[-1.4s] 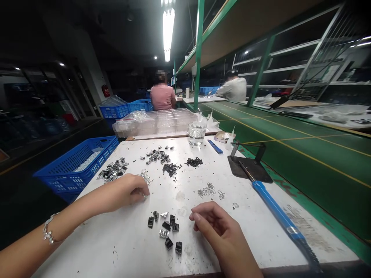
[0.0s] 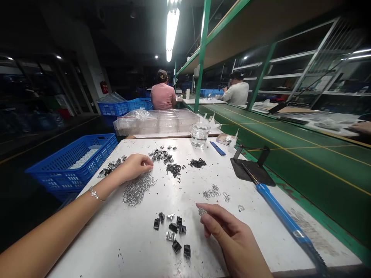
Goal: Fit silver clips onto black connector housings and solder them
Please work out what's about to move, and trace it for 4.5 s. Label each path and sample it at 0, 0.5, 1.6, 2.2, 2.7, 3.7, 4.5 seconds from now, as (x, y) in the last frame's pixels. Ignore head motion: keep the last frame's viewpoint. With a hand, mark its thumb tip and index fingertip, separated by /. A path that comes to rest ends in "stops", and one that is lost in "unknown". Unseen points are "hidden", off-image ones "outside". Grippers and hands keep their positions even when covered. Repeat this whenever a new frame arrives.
blue soldering iron: (275, 206) (275, 206) (275, 206) (275, 206) (275, 206) (308, 225) (267, 267)
small silver clip: (202, 212) (202, 213) (205, 217) (207, 212) (199, 204) (180, 191) (179, 192)
tiny black plastic piece: hidden (169, 171) (203, 217) hidden hidden hidden hidden
left hand: (154, 167)/(153, 169) (172, 171)/(168, 173) (205, 210)/(205, 216) (202, 213)/(207, 217) (197, 210)/(198, 215) (180, 188)/(182, 192) (178, 190)/(180, 193)
right hand: (203, 213)/(195, 207) (201, 215)/(196, 209) (204, 214)/(198, 222) (206, 209)/(205, 226) (206, 214)/(193, 201) (280, 208)/(291, 206) (237, 231)/(250, 254)

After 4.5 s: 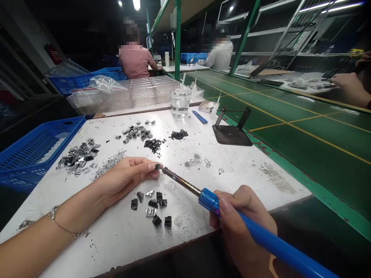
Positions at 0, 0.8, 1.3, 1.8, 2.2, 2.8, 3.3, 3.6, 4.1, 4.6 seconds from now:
blue soldering iron: (246, 224) (252, 222) (265, 230) (250, 160) (255, 164) stops
small silver clip: (158, 167) (159, 171) (159, 171) (161, 173) (185, 177) (218, 173) (219, 170) (199, 177) (167, 188) (167, 192)
tiny black plastic piece: hidden hidden hidden hidden hidden hidden (176, 132) (175, 157) (165, 185) (166, 189)
left hand: (156, 165)/(158, 168) (159, 171)/(156, 174) (158, 170)/(156, 174) (164, 173)/(159, 180) (190, 177)/(184, 185) (174, 134)/(172, 132) (179, 131)/(175, 136) (178, 156)/(176, 160) (167, 187)/(163, 182) (168, 188)/(166, 183)
right hand: (217, 195)/(229, 213) (226, 196)/(236, 215) (249, 207)/(260, 231) (257, 156)/(239, 150) (238, 166)/(227, 146) (217, 178)/(210, 172) (221, 173)/(212, 163) (201, 180)/(198, 165) (169, 193)/(163, 182) (168, 196)/(168, 178)

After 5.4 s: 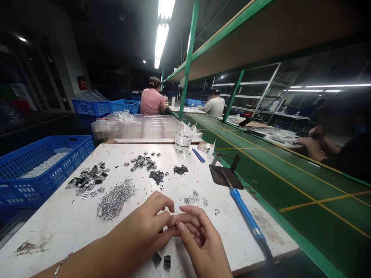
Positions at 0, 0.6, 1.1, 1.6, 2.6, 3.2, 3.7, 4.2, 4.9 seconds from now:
blue soldering iron: (243, 208) (243, 208) (273, 225) (259, 262) (243, 267) (244, 272) outside (244, 201) (240, 209)
small silver clip: (176, 224) (166, 202) hidden hidden (163, 198) (164, 198) (164, 197) (165, 199) (189, 242)
left hand: (172, 222)/(174, 230) (169, 203)/(164, 208) unknown
right hand: (181, 220)/(181, 210) (257, 201)/(240, 190) (260, 211)/(259, 208) (241, 232)/(242, 242) (217, 234)/(224, 247) (220, 239)/(228, 256) (229, 252)/(237, 267) (243, 197)/(231, 189) (191, 241)/(184, 226)

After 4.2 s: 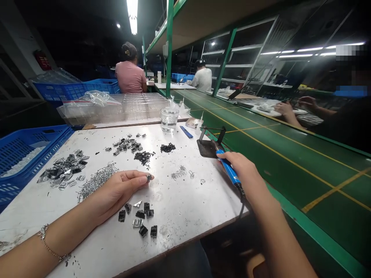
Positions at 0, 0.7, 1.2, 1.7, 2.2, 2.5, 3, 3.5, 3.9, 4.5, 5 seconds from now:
blue soldering iron: (228, 168) (224, 175) stops
small silver clip: (149, 177) (171, 212) (232, 196) (233, 195) (210, 182) (183, 185) (173, 187) (172, 188) (172, 192) (175, 193) (178, 192)
small wire spring: hidden hidden hidden hidden (186, 172) (170, 178) (163, 182) (170, 185) (171, 191) hidden hidden
left hand: (147, 177)/(149, 177) (167, 214)/(186, 209) (204, 184)/(205, 180) (205, 178)/(203, 186) (187, 174)/(185, 175) (168, 179)/(170, 179) (163, 181)/(163, 183) (168, 185)/(171, 188) (169, 191)/(171, 195) (175, 196)/(174, 194) (177, 197)/(179, 193)
right hand: (228, 164)/(217, 158) (173, 211)/(167, 199) (236, 201)/(240, 197) (235, 200)/(237, 194) (214, 187)/(210, 178) (185, 187)/(182, 182) (174, 188)/(173, 185) (176, 187)/(175, 182) (172, 194)/(173, 188) (175, 196)/(175, 190) (178, 195)/(180, 190)

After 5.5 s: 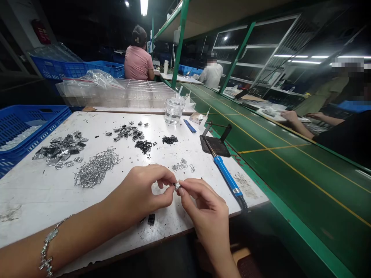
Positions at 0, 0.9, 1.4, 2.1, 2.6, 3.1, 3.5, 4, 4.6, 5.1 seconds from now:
blue soldering iron: (225, 172) (225, 172) (225, 172) (243, 182) (221, 213) (219, 212) (222, 214) (224, 215) stops
small silver clip: (177, 185) (182, 188) (172, 174) (161, 160) (158, 160) stops
left hand: (170, 186)/(175, 186) (172, 189)/(181, 187) (174, 193)/(190, 186) (160, 157)/(163, 160) (157, 157)/(158, 159) (158, 159)/(158, 160) (158, 160)/(158, 160) (158, 158)/(157, 160) stops
right hand: (182, 191)/(179, 185) (185, 193)/(184, 187) (180, 191)/(182, 184) (235, 178)/(231, 170) (210, 198)/(216, 205) (203, 193)/(208, 201) (206, 194)/(212, 204) (208, 199)/(215, 208) (204, 197)/(211, 205) (207, 199)/(215, 208)

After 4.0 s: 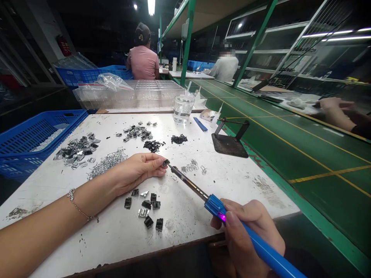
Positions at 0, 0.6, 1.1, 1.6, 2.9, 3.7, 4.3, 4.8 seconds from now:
blue soldering iron: (242, 231) (243, 232) (245, 233) (283, 239) (252, 177) stops
small silver clip: (166, 162) (167, 164) (167, 164) (166, 163) (179, 186) (186, 185) (185, 184) (173, 182)
left hand: (166, 160)/(165, 162) (165, 163)/(163, 166) (165, 162)/(163, 164) (165, 161)/(162, 164) (176, 188)/(181, 178) (131, 158)/(129, 160) (127, 141)/(128, 140) (166, 173)/(171, 174)
right hand: (222, 209)/(231, 220) (218, 206)/(226, 216) (220, 208)/(231, 220) (271, 215)/(276, 226) (183, 186)/(183, 186) (190, 186)/(190, 184) (189, 185)/(189, 182) (178, 184)/(179, 175)

